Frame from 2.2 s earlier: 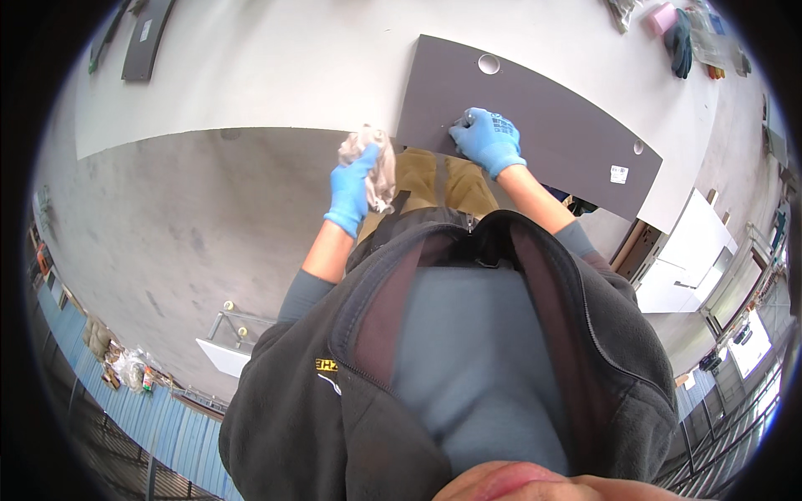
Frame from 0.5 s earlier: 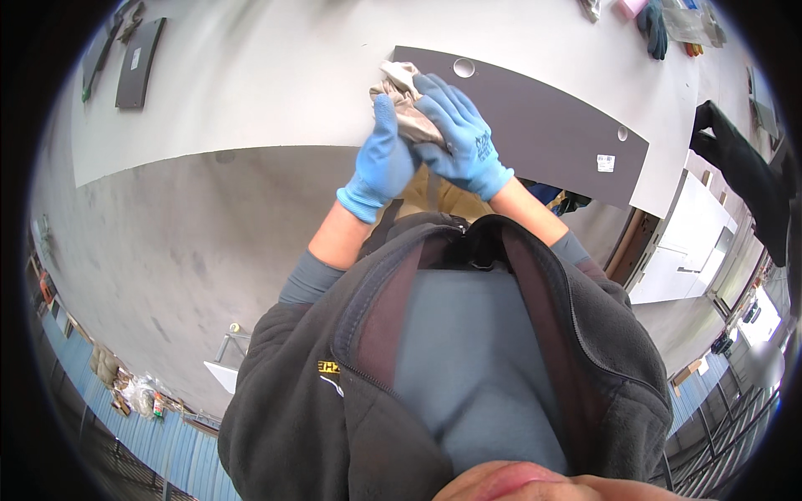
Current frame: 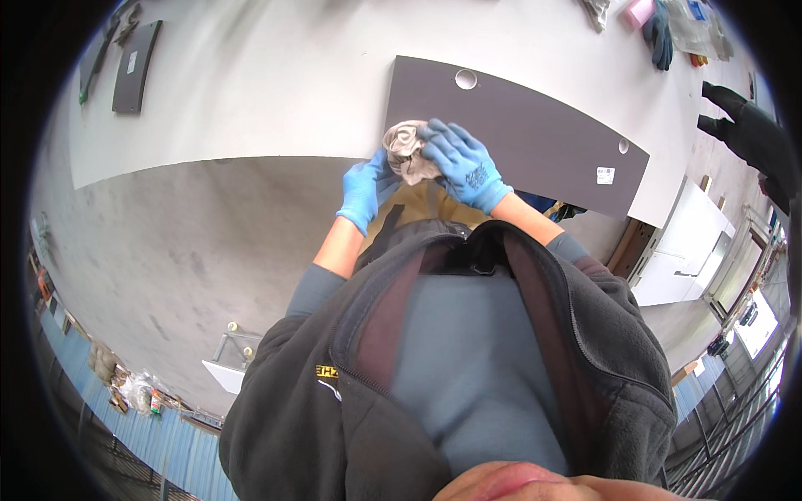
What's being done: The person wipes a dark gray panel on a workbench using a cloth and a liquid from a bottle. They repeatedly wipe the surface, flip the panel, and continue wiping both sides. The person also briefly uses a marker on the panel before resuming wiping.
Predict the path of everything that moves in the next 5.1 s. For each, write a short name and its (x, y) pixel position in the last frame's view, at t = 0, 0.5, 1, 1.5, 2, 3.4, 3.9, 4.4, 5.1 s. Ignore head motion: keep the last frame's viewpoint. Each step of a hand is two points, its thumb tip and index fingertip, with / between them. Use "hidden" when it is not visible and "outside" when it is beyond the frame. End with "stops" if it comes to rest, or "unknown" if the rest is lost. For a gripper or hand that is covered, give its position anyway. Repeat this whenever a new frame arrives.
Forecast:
crumpled beige cloth: (409, 150) (400, 148) (376, 140) (378, 140) (395, 68) (392, 153) (382, 144) (386, 147) (416, 160)
right hand: (436, 159)/(426, 135) (429, 167)/(408, 148) (410, 166)/(394, 146) (409, 158)/(392, 136) (421, 99)/(409, 76) (426, 168)/(408, 149) (415, 160)/(399, 140) (415, 165)/(400, 144) (437, 173)/(426, 151)

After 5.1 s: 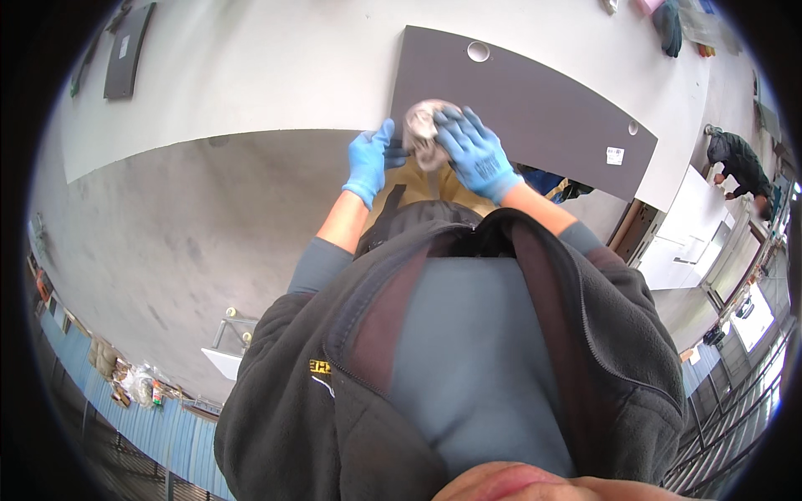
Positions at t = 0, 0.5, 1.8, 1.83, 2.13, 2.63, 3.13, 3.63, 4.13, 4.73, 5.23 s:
crumpled beige cloth: (426, 133) (401, 33) (464, 124) (464, 124) (439, 117) (456, 121) (440, 112) (434, 107) (435, 106) (446, 106) (444, 77)
right hand: (448, 146)/(436, 124) (423, 61)/(412, 35) (475, 150)/(472, 122) (478, 155)/(477, 125) (434, 144)/(424, 118) (457, 140)/(439, 126) (440, 134)/(424, 117) (430, 132)/(411, 115) (432, 133)/(414, 114) (437, 136)/(426, 115) (446, 92)/(432, 74)

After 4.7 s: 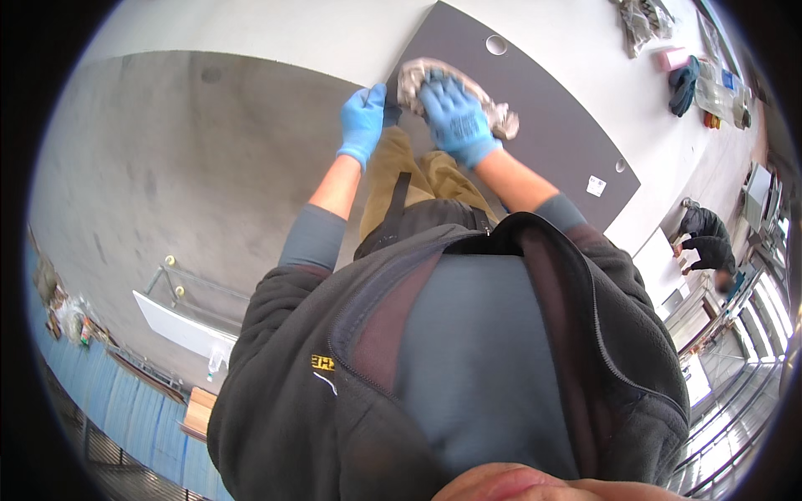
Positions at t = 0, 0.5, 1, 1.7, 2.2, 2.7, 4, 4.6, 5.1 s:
crumpled beige cloth: (446, 88) (452, 61) (471, 108) (429, 69) (417, 63) (417, 64) (478, 115) stops
left hand: (383, 85)/(378, 104) (382, 84)/(387, 100) (385, 84)/(391, 98) stops
right hand: (428, 114)/(423, 90) (450, 76)/(443, 54) (471, 135)/(473, 116) (435, 87)/(437, 87) (430, 82)/(432, 82) (435, 87)/(435, 84) (439, 94)/(451, 92) stops

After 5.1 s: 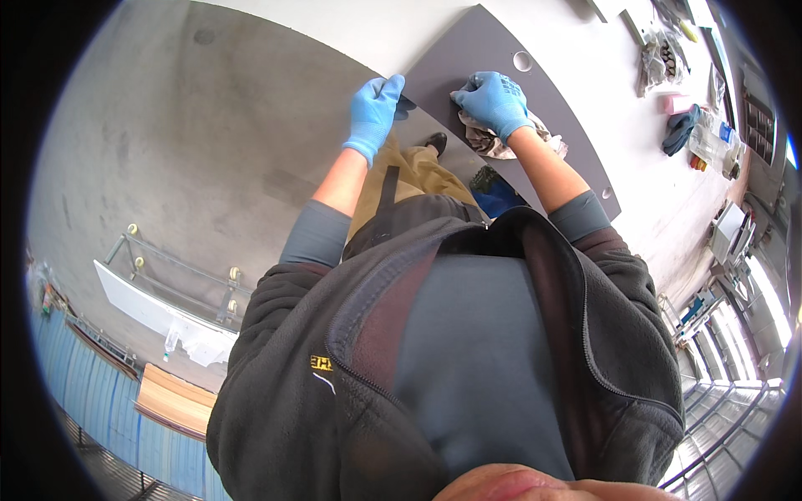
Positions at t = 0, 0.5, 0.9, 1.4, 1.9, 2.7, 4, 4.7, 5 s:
crumpled beige cloth: (506, 137) (506, 137) (506, 126) (484, 110) (479, 106) (466, 62) (493, 150) (451, 89) (463, 103)
right hand: (455, 97)/(465, 98) (452, 97)/(466, 98) (480, 139)/(480, 120) (452, 113)/(448, 103) (454, 106)/(453, 90) (454, 64)/(455, 54) (480, 162)/(470, 139) (434, 93)/(431, 77) (428, 107)/(427, 88)

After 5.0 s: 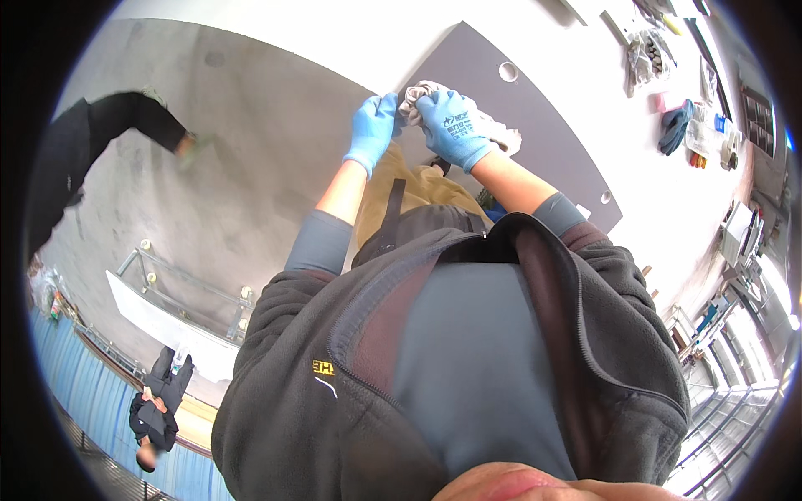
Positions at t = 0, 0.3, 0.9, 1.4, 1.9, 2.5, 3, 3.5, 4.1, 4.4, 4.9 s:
crumpled beige cloth: (449, 113) (466, 31) (499, 150) (465, 93) (604, 182) (615, 222) (598, 210) (585, 163) (617, 208) (546, 154) (453, 109)
dark gray panel with two round holes: (516, 135) (516, 126) (517, 140) (524, 142) (526, 152) (512, 148) (501, 146) (505, 146) (526, 154) (530, 155) (520, 156)
left hand: (395, 92)/(395, 108) (399, 95)/(402, 108) (382, 90)/(391, 98) (383, 92)/(392, 103) (375, 89)/(381, 101) (364, 84)/(367, 94) (347, 77)/(356, 86) (355, 78)/(361, 87) (373, 82)/(379, 93) (377, 84)/(383, 94) (368, 88)/(380, 92)
right hand: (423, 122)/(422, 104) (449, 34)/(455, 24) (473, 165)/(470, 151) (427, 91)/(427, 76) (604, 159)/(604, 157) (608, 218)/(613, 208) (580, 206)/(585, 196) (562, 158)/(565, 148) (610, 201)/(617, 195) (507, 138)/(509, 123) (397, 124)/(394, 107)

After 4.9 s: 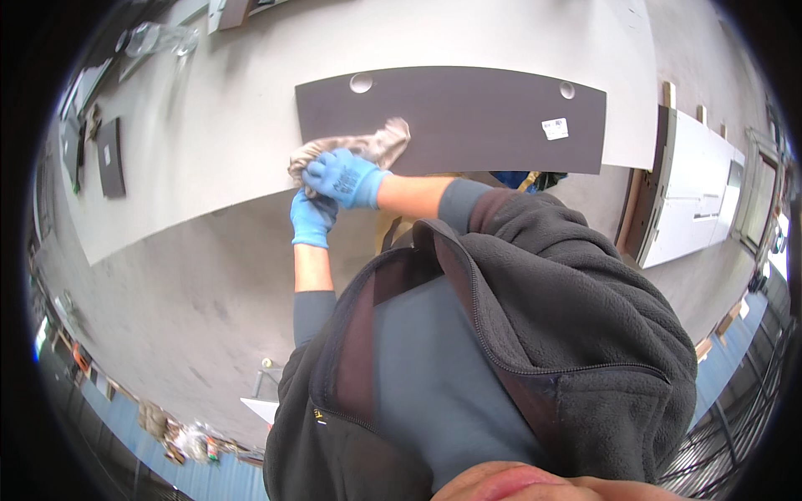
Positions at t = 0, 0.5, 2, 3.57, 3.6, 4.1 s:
crumpled beige cloth: (348, 150) (601, 151) (600, 58) stops
dark gray panel with two round holes: (454, 121) (454, 117) (452, 100) stops
left hand: (301, 177)/(310, 173) (295, 175)/(310, 171) (324, 158)/(341, 177) outside outside outside
right hand: (328, 192)/(315, 184) (594, 162)/(601, 147) outside outside outside outside

